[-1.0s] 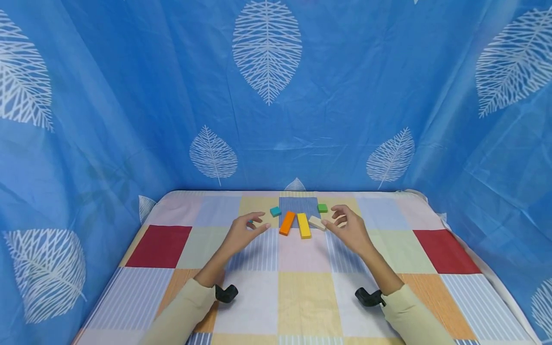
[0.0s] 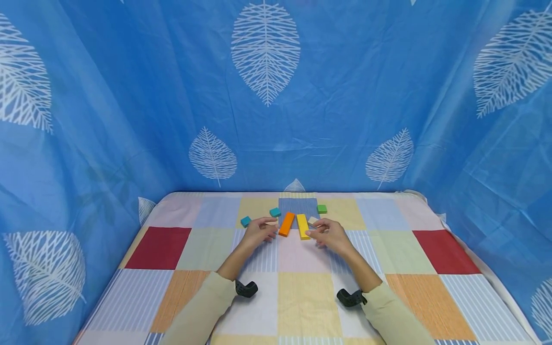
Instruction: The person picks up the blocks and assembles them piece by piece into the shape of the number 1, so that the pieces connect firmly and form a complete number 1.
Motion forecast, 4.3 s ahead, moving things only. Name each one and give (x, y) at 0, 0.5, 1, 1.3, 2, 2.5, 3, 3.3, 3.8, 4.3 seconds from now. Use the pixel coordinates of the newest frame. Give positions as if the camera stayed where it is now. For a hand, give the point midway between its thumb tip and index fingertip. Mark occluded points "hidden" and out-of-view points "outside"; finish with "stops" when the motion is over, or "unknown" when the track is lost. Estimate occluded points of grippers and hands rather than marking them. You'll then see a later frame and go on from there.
orange rectangular block: (287, 224) (287, 224) (287, 224) (288, 223) (287, 228) (286, 235) (284, 236) (282, 238) (279, 250) (289, 269)
yellow rectangular block: (304, 226) (304, 226) (304, 226) (303, 225) (304, 226) (304, 227) (303, 228) (303, 229) (302, 234) (304, 242)
left hand: (279, 224) (283, 227) (286, 231) (287, 231) (282, 236) (281, 243) (279, 241) (276, 242) (273, 254) (282, 272)
right hand: (312, 230) (310, 232) (307, 235) (307, 236) (309, 237) (311, 237) (312, 238) (313, 237) (312, 241) (314, 251)

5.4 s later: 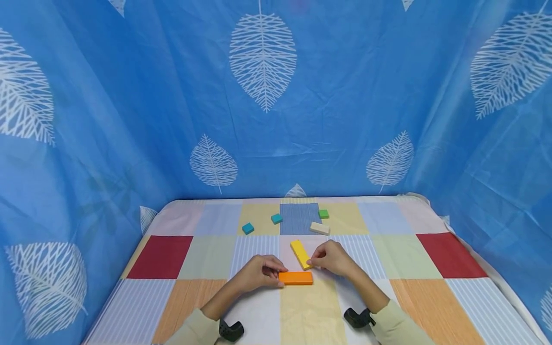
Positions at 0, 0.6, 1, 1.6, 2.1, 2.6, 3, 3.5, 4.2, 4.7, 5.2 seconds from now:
right hand: (312, 264) (307, 249) (301, 246) (300, 249) stops

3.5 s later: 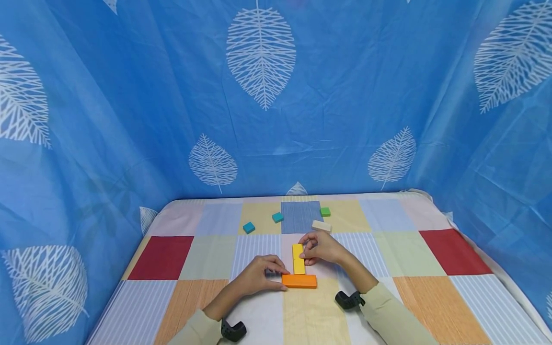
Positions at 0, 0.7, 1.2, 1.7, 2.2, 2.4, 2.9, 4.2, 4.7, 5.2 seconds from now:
right hand: (301, 252) (301, 252) (300, 252) (300, 252) (300, 252) (300, 251) (300, 252) (318, 226) (324, 224) (327, 226)

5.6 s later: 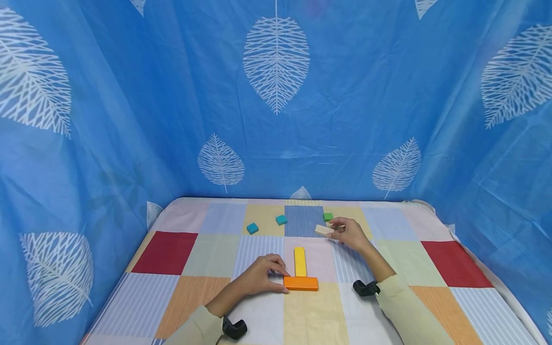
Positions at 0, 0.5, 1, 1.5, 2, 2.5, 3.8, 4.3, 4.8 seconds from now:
pale wooden block: (324, 231) (324, 231) (324, 231) (317, 232) (307, 232) (302, 232) stops
right hand: (331, 230) (330, 231) (330, 234) (322, 235) (312, 235) (307, 235) (305, 230) stops

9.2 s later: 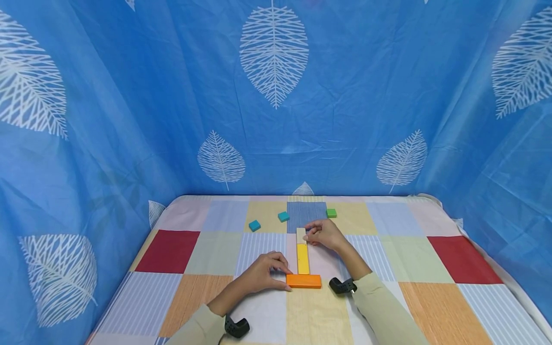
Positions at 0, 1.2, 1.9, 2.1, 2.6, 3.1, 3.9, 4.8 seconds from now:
right hand: (306, 234) (308, 230) (316, 217) (320, 213) (326, 209) (335, 206) (336, 210) (334, 213)

